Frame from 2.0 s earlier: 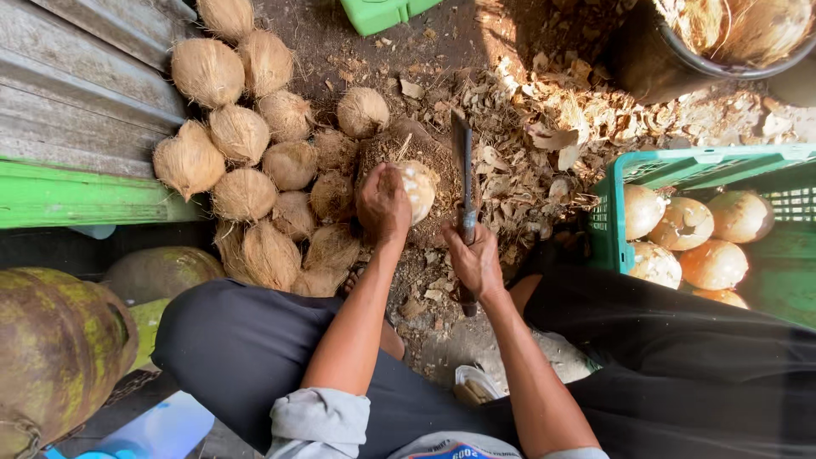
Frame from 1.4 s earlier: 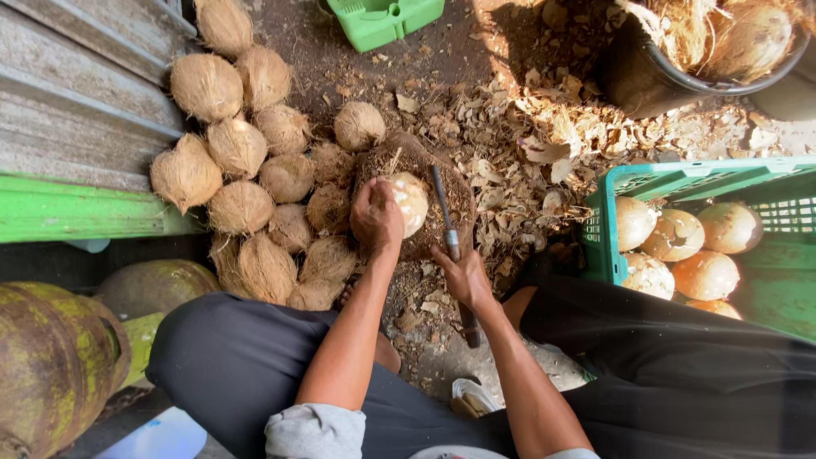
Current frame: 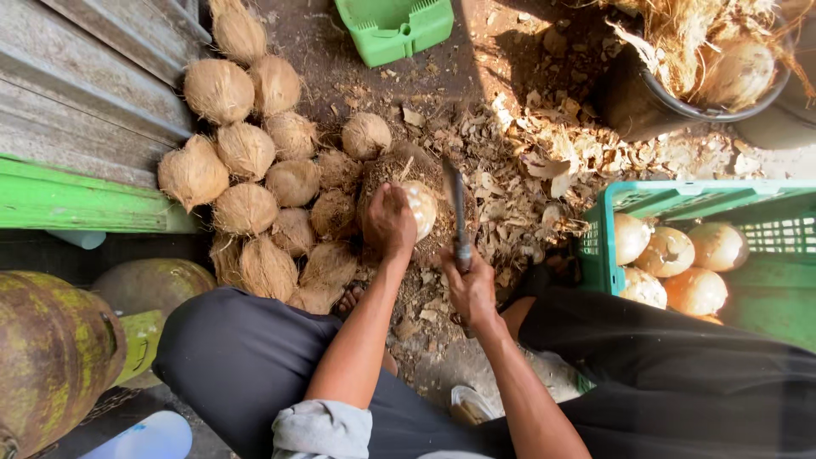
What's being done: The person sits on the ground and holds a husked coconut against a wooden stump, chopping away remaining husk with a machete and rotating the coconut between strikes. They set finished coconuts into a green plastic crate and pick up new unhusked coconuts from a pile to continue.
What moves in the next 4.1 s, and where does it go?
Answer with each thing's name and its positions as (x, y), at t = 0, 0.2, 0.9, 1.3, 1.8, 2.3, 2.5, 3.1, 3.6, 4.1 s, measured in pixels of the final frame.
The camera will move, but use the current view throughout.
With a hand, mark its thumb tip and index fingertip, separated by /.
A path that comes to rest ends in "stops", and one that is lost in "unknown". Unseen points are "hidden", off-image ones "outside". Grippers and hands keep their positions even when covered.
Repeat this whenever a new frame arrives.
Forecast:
machete with wooden handle: (462, 242) (447, 247) (476, 228) (463, 230) (451, 246) (469, 225) (459, 257) (453, 260) (456, 250) (446, 243)
left hand: (394, 187)/(399, 191) (396, 189)/(401, 192) (404, 192)/(394, 186) (406, 197)/(399, 192) (408, 199)/(397, 191) (409, 203)/(400, 191) (407, 204)/(396, 191) (401, 197)/(376, 201) (398, 183)/(399, 200) (397, 188)/(401, 196)

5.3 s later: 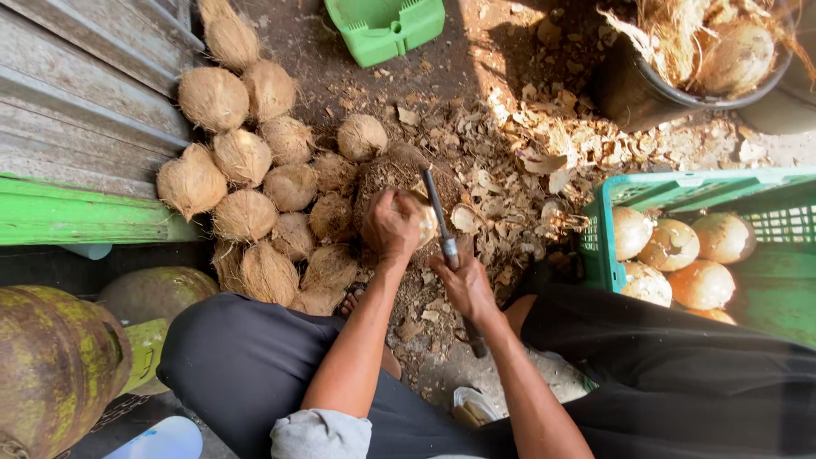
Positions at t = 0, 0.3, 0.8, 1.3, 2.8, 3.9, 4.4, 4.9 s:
machete with wooden handle: (450, 251) (471, 233) (462, 258) (461, 245) (453, 252) (471, 232) (454, 250) (446, 260)
left hand: (404, 195)/(403, 200) (412, 196)/(410, 197) (422, 198)/(400, 191) (398, 189)/(396, 190) (395, 194)/(395, 189) (399, 204)/(395, 191) stops

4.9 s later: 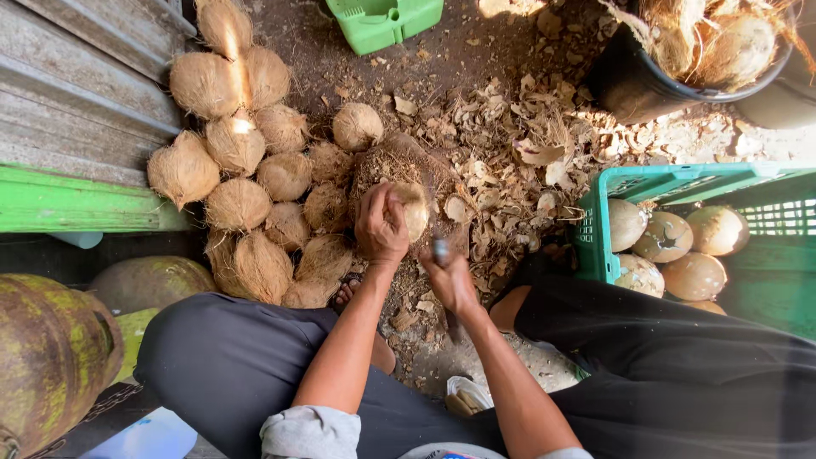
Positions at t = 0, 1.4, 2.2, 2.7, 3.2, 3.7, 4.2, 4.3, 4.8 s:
pale partly shelled coconut: (407, 210) (405, 218) (407, 219) (409, 217) (409, 218) (398, 219) (390, 222) (391, 221) (407, 208)
machete with wooden handle: (441, 251) (476, 222) (446, 252) (486, 220) (453, 247) (460, 235) (482, 235) (501, 225) (456, 237)
left hand: (390, 197)/(387, 184) (402, 193)/(385, 190) (402, 196)/(389, 198) (402, 196)/(390, 194) (404, 198)/(390, 195) (407, 203)/(359, 183) (393, 205)/(366, 196) (378, 194)/(363, 196) (385, 177)/(394, 187)
right hand: (428, 253)/(435, 267) (447, 243)/(450, 261) (429, 259)/(442, 275) (447, 242)/(454, 261) (434, 256)/(441, 272) (435, 245)/(445, 258) (468, 242)/(478, 241) (479, 235)/(490, 235) (445, 248)/(450, 255)

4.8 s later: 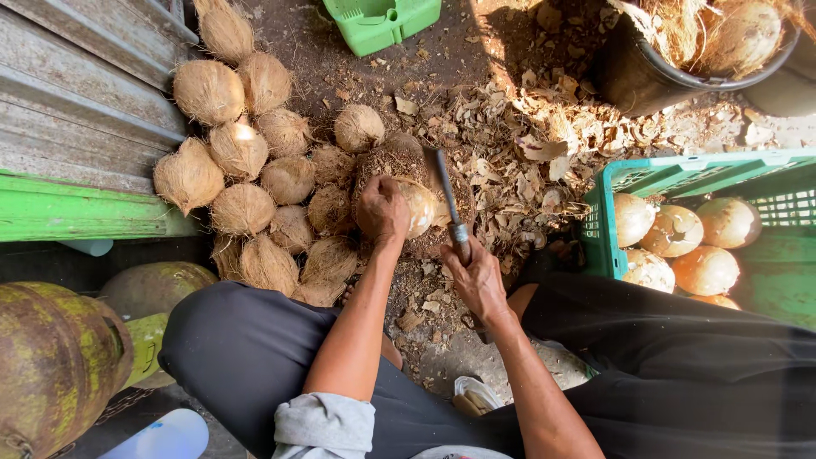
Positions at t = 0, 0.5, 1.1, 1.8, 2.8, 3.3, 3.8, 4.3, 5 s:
pale partly shelled coconut: (409, 207) (405, 204) (402, 206) (389, 219) stops
machete with wooden handle: (459, 235) (462, 216) (449, 242) (435, 250) (452, 228) (440, 236) (459, 219) (434, 245) (440, 231)
left hand: (386, 177)/(396, 186) (386, 169)/(385, 181) (393, 172)/(389, 183) (371, 191)/(369, 199) (377, 186)/(375, 194) (365, 186)/(370, 199) (363, 185)/(368, 200) (364, 192)/(366, 197) (374, 189)/(371, 200)
right hand: (448, 246)/(453, 252) (443, 241)/(451, 255) (432, 244)/(439, 261) (423, 259)/(435, 275) (437, 249)/(446, 263) (425, 256)/(431, 269) (435, 245)/(441, 257) (422, 255)/(435, 272) (421, 253)/(433, 268)

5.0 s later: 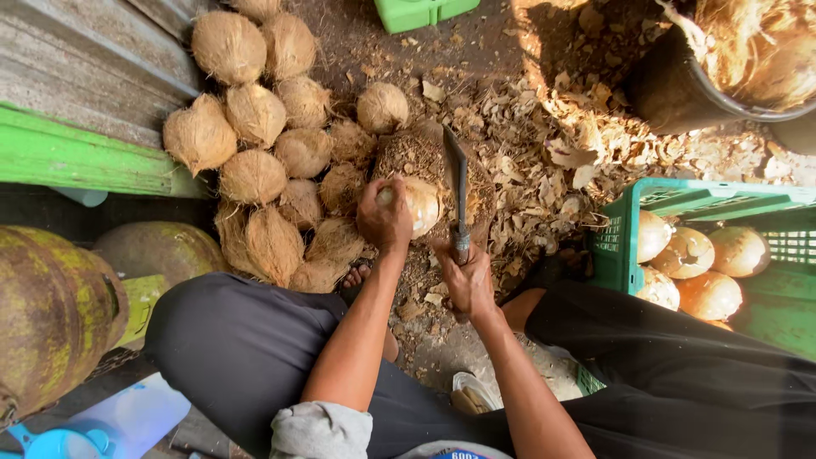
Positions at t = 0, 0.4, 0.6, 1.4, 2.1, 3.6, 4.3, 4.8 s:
pale partly shelled coconut: (411, 207) (398, 206) (393, 202) (410, 198) stops
machete with wooden handle: (460, 228) (458, 244) (475, 236) (457, 238) (448, 237) (451, 252) (462, 224) (469, 218)
left hand: (397, 176)/(391, 187) (402, 180)/(359, 178) (414, 195)/(376, 176) (401, 167)/(391, 163) stops
right hand: (438, 248)/(447, 264) (441, 256)/(449, 268) (469, 247)/(473, 258) (444, 246)/(452, 258) (433, 241)/(441, 260) (435, 250)/(442, 267) (440, 244)/(450, 265) (445, 240)/(450, 259)

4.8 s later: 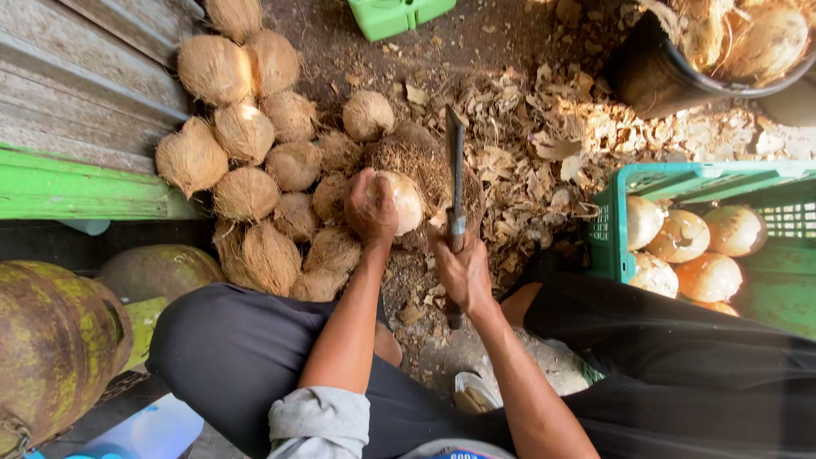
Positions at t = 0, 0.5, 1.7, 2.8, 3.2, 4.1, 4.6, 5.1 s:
pale partly shelled coconut: (396, 203) (384, 207) (411, 205) (419, 202) (420, 204) (413, 203) (419, 206) (420, 205)
machete with wooden handle: (456, 217) (455, 236) (444, 236) (464, 230) (463, 238) (479, 229) (443, 238) (453, 238)
left hand: (382, 174)/(376, 173) (385, 178)/(354, 178) (386, 173)/(396, 179) (399, 164)/(399, 171) (403, 165)/(405, 175) (409, 162)/(397, 171) (410, 165)/(403, 176) (408, 161)/(398, 169)
right hand: (434, 241)/(441, 260) (435, 248)/(447, 262) (437, 249)/(449, 256) (443, 246)/(452, 263) (442, 248)/(452, 266) (455, 241)/(470, 259) (436, 249)/(447, 260) (442, 248)/(445, 259)

